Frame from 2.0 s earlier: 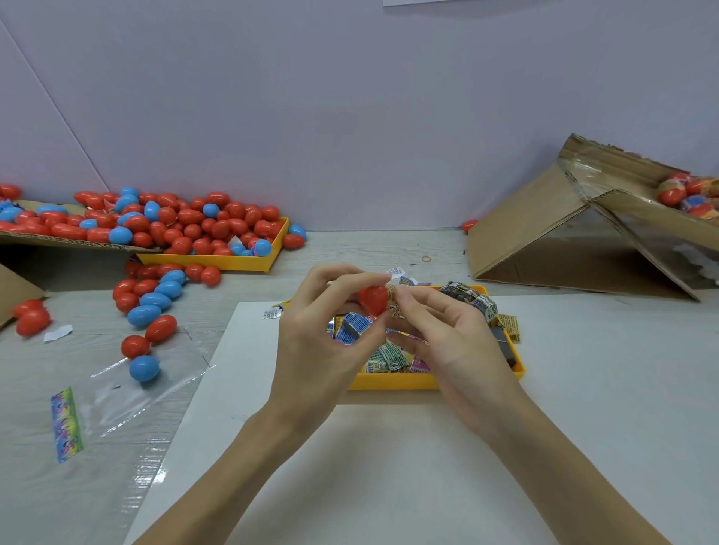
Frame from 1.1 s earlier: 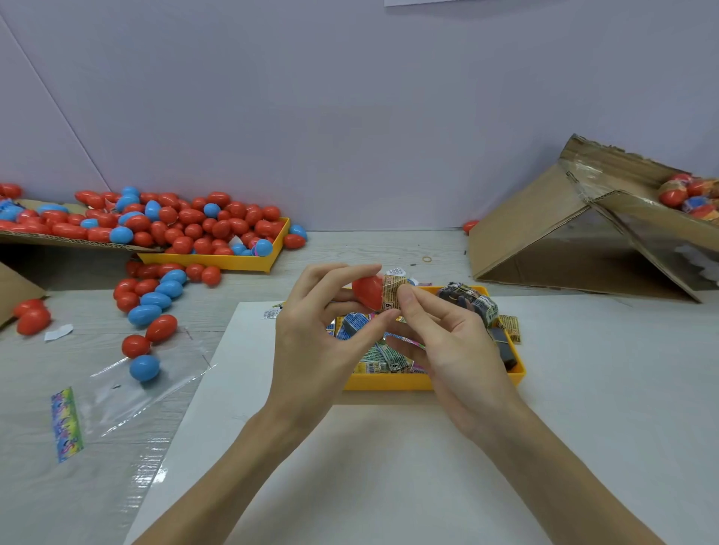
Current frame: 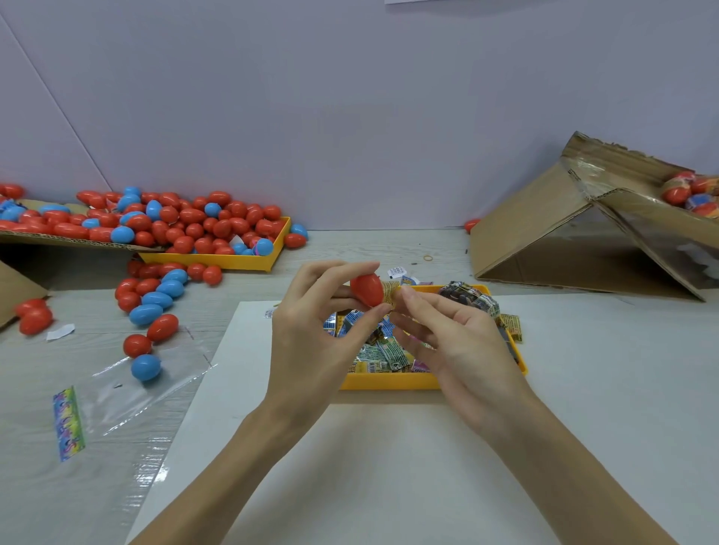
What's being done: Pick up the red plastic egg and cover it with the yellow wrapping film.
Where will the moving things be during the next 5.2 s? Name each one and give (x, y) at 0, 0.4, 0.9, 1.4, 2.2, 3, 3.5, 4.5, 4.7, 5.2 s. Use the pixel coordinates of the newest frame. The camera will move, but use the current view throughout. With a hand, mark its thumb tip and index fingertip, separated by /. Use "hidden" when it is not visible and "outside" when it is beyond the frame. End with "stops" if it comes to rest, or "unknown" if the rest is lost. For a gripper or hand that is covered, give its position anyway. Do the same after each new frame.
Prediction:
red plastic egg: (366, 290) (377, 294) (375, 296) (377, 294) (378, 298) (375, 300) (373, 299) (398, 338) (394, 341) (398, 350)
yellow wrapping film: (391, 293) (397, 294) (396, 296) (398, 295) (395, 306) (391, 287) (392, 294) (400, 301) (400, 306) (394, 309)
left hand: (386, 306)/(373, 263) (393, 313)/(385, 265) (394, 313)/(386, 270) (393, 312)/(387, 265) (377, 311)/(379, 259) (369, 305)/(368, 274) (394, 317)/(365, 282) (415, 346)/(397, 313) (413, 351)/(399, 315) (417, 357)/(404, 324)

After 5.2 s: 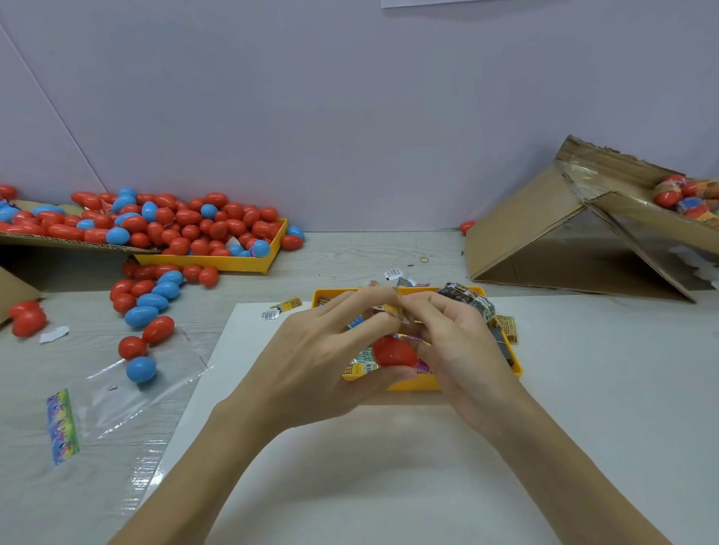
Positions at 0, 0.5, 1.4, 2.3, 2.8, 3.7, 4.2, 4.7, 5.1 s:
red plastic egg: (394, 352) (394, 343) (386, 323) (355, 295) (347, 296) (356, 303) (366, 310) (373, 314) (367, 310)
yellow wrapping film: (391, 310) (410, 310) (400, 304) (394, 305) hidden hidden hidden hidden hidden
green wrapping film: hidden hidden hidden hidden (380, 355) (403, 320) (404, 309) (393, 307) (391, 312)
left hand: (414, 358)/(401, 325) (409, 344)/(391, 321) (396, 324)/(385, 313) (368, 294)/(354, 288) (358, 309)/(349, 277) (367, 316)/(365, 289) (377, 322)/(377, 290) (373, 328)/(387, 295) (369, 324)/(383, 290)
right hand: (405, 296)/(386, 307) (403, 292)/(389, 303) (405, 296)/(393, 310) (405, 306)/(395, 310) (370, 350)/(395, 347) (402, 321)/(385, 323) (399, 297)/(403, 324) (394, 304)/(387, 322) (402, 295)/(385, 321)

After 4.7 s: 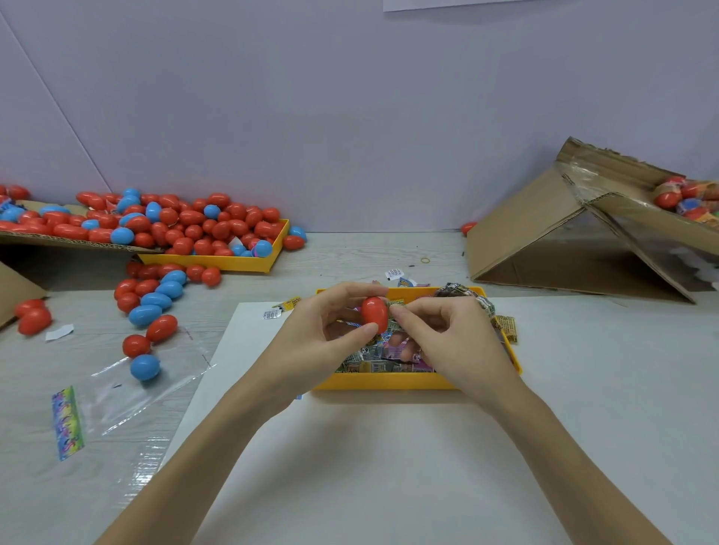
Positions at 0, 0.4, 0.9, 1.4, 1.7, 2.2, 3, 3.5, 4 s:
red plastic egg: (374, 314) (368, 309) (367, 304) (371, 298) (369, 288) (372, 300) (372, 303) (370, 307) (373, 298)
green wrapping film: (394, 307) (392, 311) (388, 305) (393, 298) (389, 293) (391, 298) stops
left hand: (374, 327)/(388, 294) (370, 323)/(384, 289) (373, 321)/(383, 285) (382, 321)/(375, 272) (379, 312)/(368, 263) (386, 315)/(371, 280) (388, 320)/(373, 286) (389, 323)/(372, 290) (382, 319)/(376, 273)
right hand: (395, 304)/(388, 321) (403, 295)/(386, 320) (388, 309)/(376, 310) (388, 310)/(376, 305) (397, 294)/(378, 289) stops

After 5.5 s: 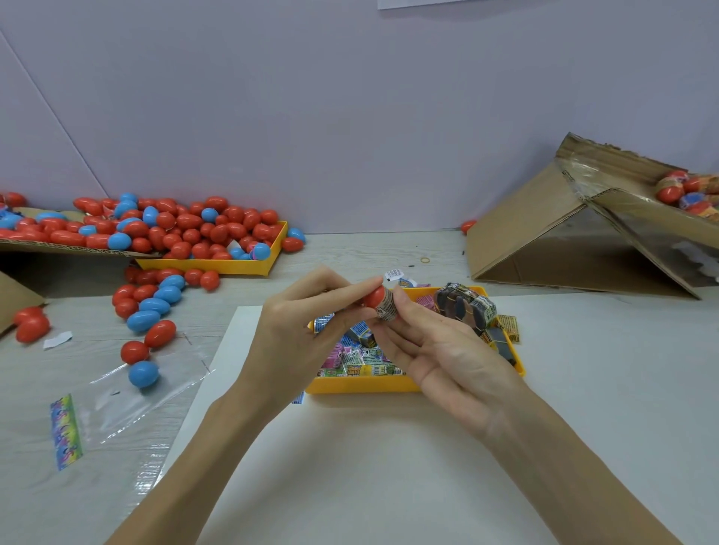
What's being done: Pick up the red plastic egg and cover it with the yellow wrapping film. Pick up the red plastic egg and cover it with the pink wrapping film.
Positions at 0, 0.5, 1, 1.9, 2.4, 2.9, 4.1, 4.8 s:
red plastic egg: (376, 298) (371, 303) (610, 140) hidden hidden hidden hidden hidden
green wrapping film: (386, 303) (379, 305) (623, 129) hidden hidden hidden hidden hidden
red plastic egg: hidden hidden hidden hidden (278, 208) (381, 304) (365, 311) (376, 315)
left hand: (365, 308)/(368, 268) (368, 317)/(372, 277) (348, 294)/(358, 296) (263, 229)/(266, 223) (279, 218)/(283, 193) (390, 315)/(381, 291) (373, 317)/(379, 292) (381, 321)/(385, 294)
right hand: (393, 291)/(373, 294) (386, 299)/(366, 303) (609, 134)/(548, 144) (408, 292)/(397, 318) (418, 291)/(405, 309) (395, 305)/(391, 296) (412, 307)/(401, 306) (405, 295)/(401, 304)

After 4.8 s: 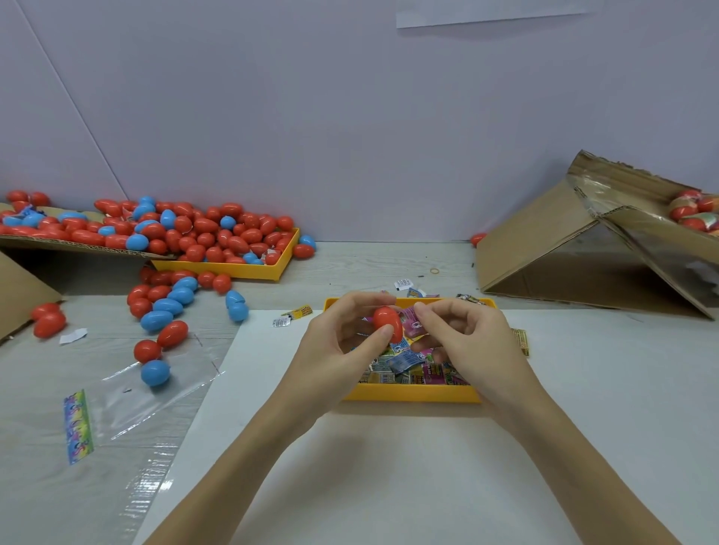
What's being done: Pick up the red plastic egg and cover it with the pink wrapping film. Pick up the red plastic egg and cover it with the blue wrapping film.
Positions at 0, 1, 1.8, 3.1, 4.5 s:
red plastic egg: (386, 323) (385, 315) (387, 312) (390, 317) (667, 200)
pink wrapping film: (412, 320) (406, 310) (405, 314) (394, 319) (666, 194)
left hand: (391, 329)/(396, 303) (401, 334)/(393, 296) (395, 332)/(390, 281) (377, 328)/(381, 292) (257, 239)/(251, 223)
right hand: (416, 304)/(411, 313) (404, 317)/(405, 314) (406, 309)/(398, 305) (400, 307)/(389, 324) (446, 282)/(418, 281)

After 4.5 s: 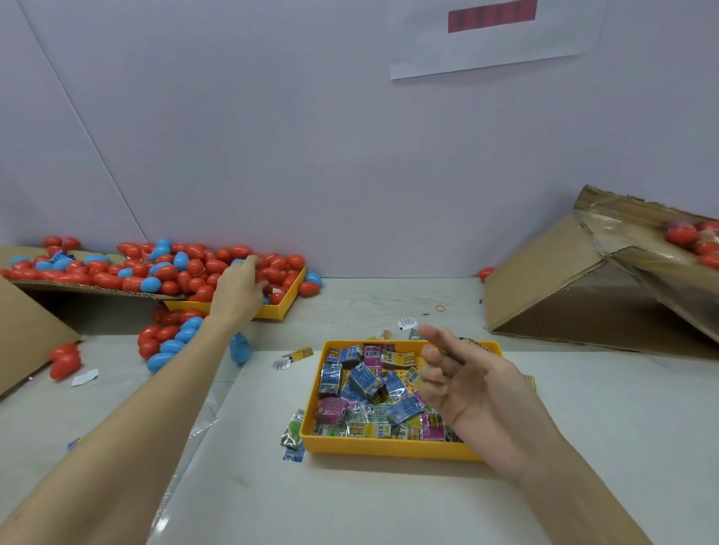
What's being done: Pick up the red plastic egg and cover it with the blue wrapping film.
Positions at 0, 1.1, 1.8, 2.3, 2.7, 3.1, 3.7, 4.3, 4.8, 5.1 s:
red plastic egg: (258, 273) (363, 366) (353, 374) (340, 368) (334, 361) (376, 370) (383, 376) (374, 370) (372, 373) (370, 377)
blue wrapping film: hidden (402, 390) (383, 376) (367, 385) (378, 369) (407, 353) (401, 347) (403, 356) (394, 364) (389, 362)
left hand: (262, 279)/(257, 263) (375, 376)/(382, 344) (346, 351)/(373, 356) (369, 352)/(374, 359) (358, 339)/(360, 355) (374, 375)/(388, 361) (380, 375)/(379, 336) (374, 366)/(387, 341) (379, 377)/(387, 337) (384, 383)/(387, 331)
right hand: (438, 332)/(410, 330) (396, 397)/(409, 395) (402, 354)/(390, 367) (381, 370)/(372, 367) (390, 372)/(384, 365) (414, 346)/(404, 357) (410, 353)/(404, 354) (409, 352)/(399, 359) (399, 356)/(389, 367) (398, 357)/(388, 358)

